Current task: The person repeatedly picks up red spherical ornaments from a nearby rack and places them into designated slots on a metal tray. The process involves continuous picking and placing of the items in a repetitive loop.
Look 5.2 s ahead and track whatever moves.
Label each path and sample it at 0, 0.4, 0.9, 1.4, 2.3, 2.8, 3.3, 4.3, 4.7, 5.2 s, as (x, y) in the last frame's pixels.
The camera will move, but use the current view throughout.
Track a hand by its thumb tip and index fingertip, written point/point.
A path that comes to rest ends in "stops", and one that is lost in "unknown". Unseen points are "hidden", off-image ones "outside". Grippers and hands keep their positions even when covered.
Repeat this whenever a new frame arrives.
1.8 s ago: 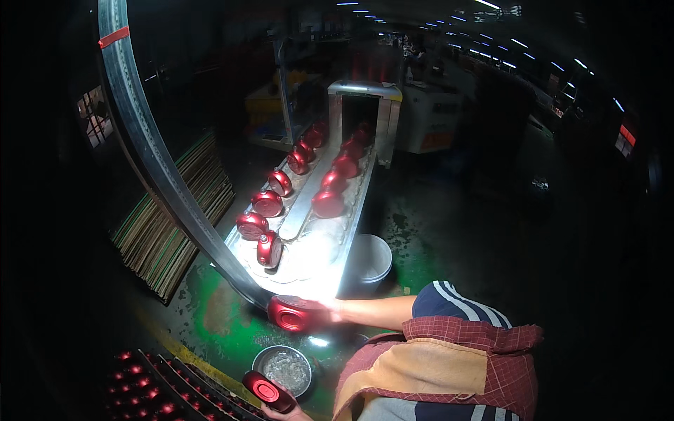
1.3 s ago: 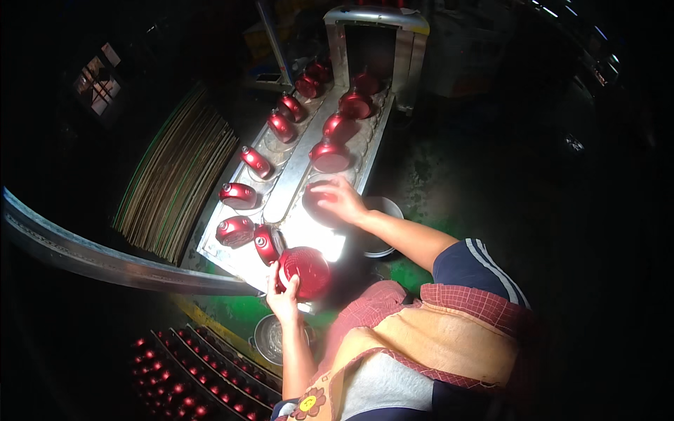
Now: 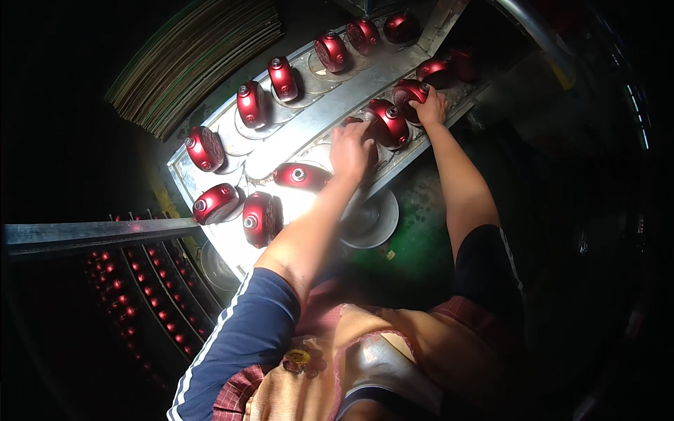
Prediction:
round red bottle: (357, 143) (394, 112) (394, 112) hidden hidden hidden hidden hidden hidden hidden
round red bottle: hidden hidden hidden (149, 399) (143, 379) (150, 364) (145, 334) (198, 329) (247, 81) (246, 124)
round red bottle: hidden hidden hidden outside (202, 419) (194, 399) (157, 345) (187, 341) (180, 327) (208, 152)
left hand: (366, 145)/(363, 125) (363, 203)/(367, 188) (270, 306)/(267, 297) (214, 389)/(209, 386) (212, 410)/(204, 416) (202, 401)/(197, 397) (158, 343)/(154, 327) (181, 343)/(189, 326) (163, 332)/(160, 309) (206, 150)/(189, 137)
right hand: (409, 104)/(429, 87) (373, 139)/(379, 107) (390, 120)/(412, 101) (191, 282)/(177, 273) (156, 372)/(149, 378) (152, 343)/(147, 327) (151, 310)/(147, 315) (215, 297)/(209, 270) (260, 94)/(248, 79) (349, 120)/(348, 85)

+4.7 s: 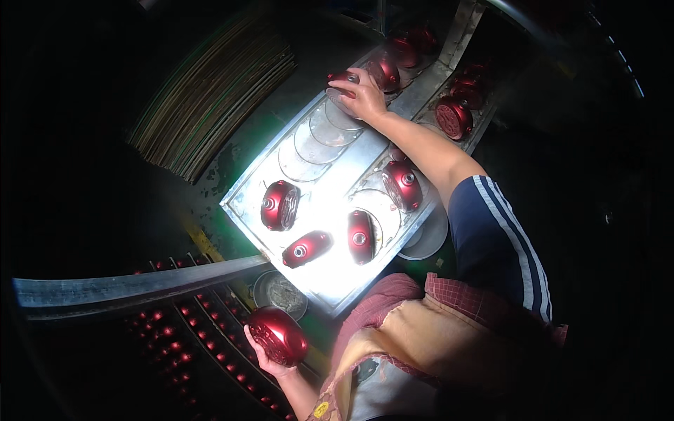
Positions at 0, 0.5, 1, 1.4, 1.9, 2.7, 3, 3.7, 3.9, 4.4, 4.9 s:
round red bottle: (343, 83) (325, 128) (325, 128) (325, 128) (325, 128) hidden hidden hidden hidden hidden hidden
round red bottle: (277, 336) (293, 153) (303, 159) (303, 159) (303, 159) hidden hidden hidden hidden hidden hidden
round red bottle: hidden hidden hidden hidden hidden outside outside (227, 416) (239, 404) (237, 348) (244, 312)
round red bottle: hidden hidden hidden hidden hidden outside outside outside outside (234, 396) (222, 361)
left hand: (256, 345)/(247, 322) (290, 152)/(272, 141) (334, 182)/(322, 164) (407, 183)/(406, 172) (421, 209)/(420, 199) outside outside outside outside (229, 392)/(228, 373) (221, 360)/(222, 337)
right hand: (342, 98)/(333, 85) (411, 114)/(406, 88) (445, 118)/(456, 99) (464, 105)/(476, 90) (445, 148)/(444, 135) (234, 416)/(226, 417) outside (228, 417)/(213, 416) (236, 413)/(220, 401) (235, 364)/(220, 363) (231, 338)/(219, 337)

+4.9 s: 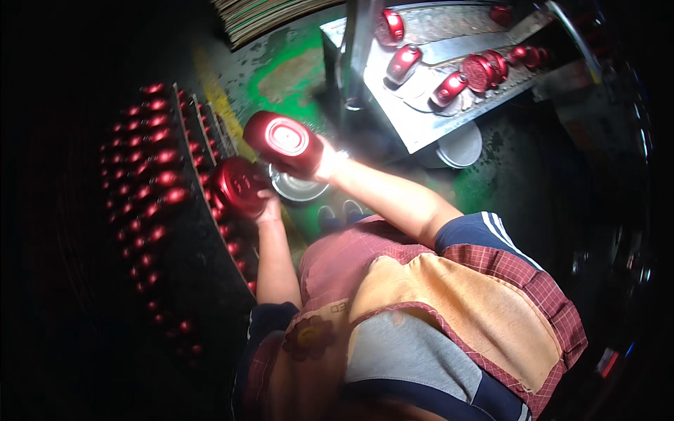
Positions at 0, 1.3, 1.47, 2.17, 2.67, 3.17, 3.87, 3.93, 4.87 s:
round red bottle: (283, 144) (409, 31) (398, 31) (398, 31) hidden hidden hidden hidden hidden
round red bottle: (240, 187) (435, 5) (420, 7) (405, 26) hidden hidden hidden hidden hidden
round red bottle: hidden hidden hidden hidden (143, 295) (143, 283) (207, 244) (216, 235) (247, 146)
round red bottle: (184, 330) (184, 330) (184, 330) (184, 330) (184, 330) (174, 323) (231, 334) (233, 333) (225, 200)
left hand: (228, 197)/(244, 166) (422, 13)/outside (416, 20)/(409, 6) (349, 165)/(343, 155) (247, 333)/(241, 334) (185, 311)/(177, 318) (233, 320)/(214, 323) (239, 321)/(219, 320) (213, 209)/(221, 177)
right hand: (289, 138)/(272, 136) (451, 22)/(449, 8) (490, 45)/(489, 32) (418, 125)/(416, 116) (215, 244)/(201, 246) (162, 276)/(151, 281) (193, 242)/(182, 235) (202, 235)/(191, 225) (254, 137)/(237, 141)

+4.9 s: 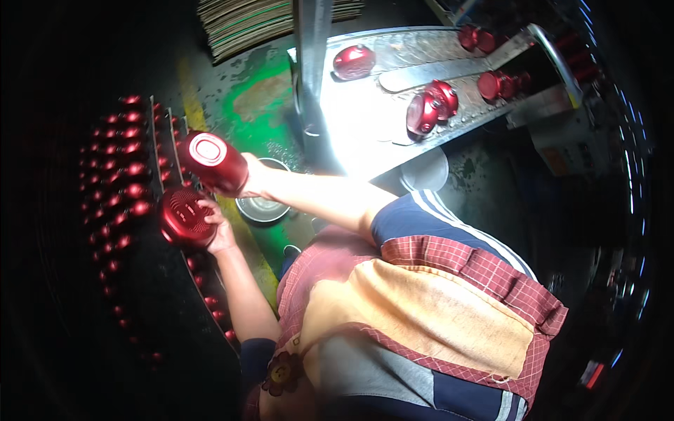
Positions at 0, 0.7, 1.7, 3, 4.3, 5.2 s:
round red bottle: (214, 163) (402, 148) (440, 39) hidden hidden hidden
round red bottle: (189, 218) (246, 223) (377, 48) hidden hidden hidden
round red bottle: (154, 364) (154, 364) (154, 364) (154, 364) (191, 262) (228, 170)
round red bottle: (151, 378) (151, 378) (151, 378) (151, 378) (186, 328) (189, 218)
left hand: (177, 226)/(186, 194) (227, 225)/(246, 204) (379, 56)/(372, 38) (175, 376)/(172, 378) (182, 330)/(174, 310) (182, 221)/(194, 197)
right hand: (221, 154)/(205, 157) (423, 135)/(409, 125) (453, 121)/(456, 107) (170, 361)/(155, 362) (199, 263)/(184, 246) (236, 153)/(217, 160)

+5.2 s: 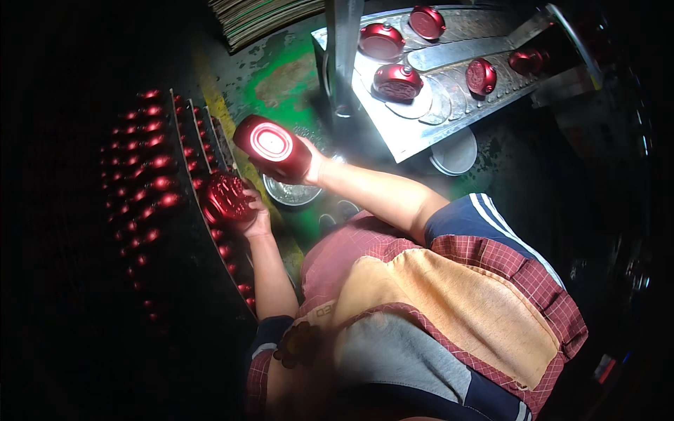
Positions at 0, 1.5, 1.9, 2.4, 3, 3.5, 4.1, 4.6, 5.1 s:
round red bottle: (229, 202) (419, 18) (429, 53) hidden hidden hidden hidden hidden hidden
round red bottle: hidden hidden hidden (173, 179) (173, 179) (179, 196) (260, 169) (275, 131) (312, 130)
round red bottle: hidden hidden hidden (151, 238) (151, 238) (159, 247) (208, 255) (234, 182) (245, 181)
left hand: (220, 207)/(232, 180) (423, 30)/(421, 12) (438, 79)/(435, 66) (297, 233)/(296, 225) (172, 239)/(160, 244) (173, 233)/(158, 242) (198, 278)/(190, 256) (224, 193)/(235, 161) (237, 186)/(250, 161)
right hand: (281, 131)/(260, 139) (515, 128)/(518, 116) (478, 104)/(479, 95) (309, 175)/(294, 177) (186, 206)/(164, 204) (187, 203)/(169, 207) (267, 152)/(257, 142) (280, 116)/(263, 121) (322, 114)/(305, 120)

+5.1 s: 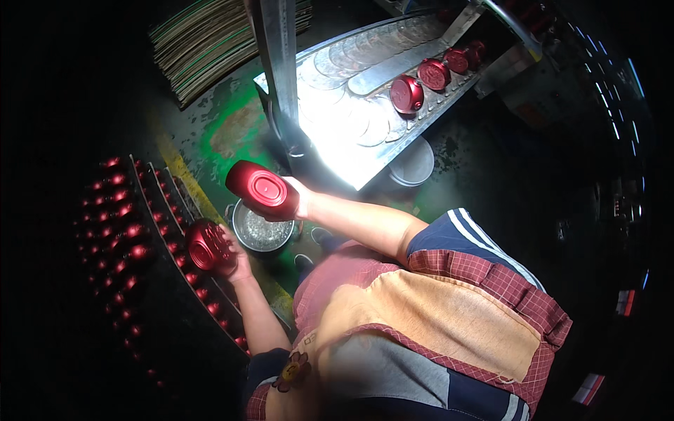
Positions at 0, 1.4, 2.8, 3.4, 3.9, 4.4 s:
round red bottle: (262, 191) (422, 85) hidden hidden hidden hidden
round red bottle: (212, 247) (410, 96) hidden hidden hidden hidden
round red bottle: hidden hidden (123, 292) (129, 289) (170, 295) (223, 241)
round red bottle: hidden hidden (132, 334) (134, 335) (176, 344) (217, 305)
left hand: (206, 253)/(213, 227) (405, 102)/(407, 91) (190, 354)/(178, 357) (139, 320)/(135, 329) (182, 342)/(172, 343) (206, 310)/(200, 291)
right hand: (268, 175)/(253, 185) (426, 72)/(438, 66) (165, 284)/(147, 286) (148, 289)/(136, 295) (183, 287)/(168, 277) (240, 221)/(229, 204)

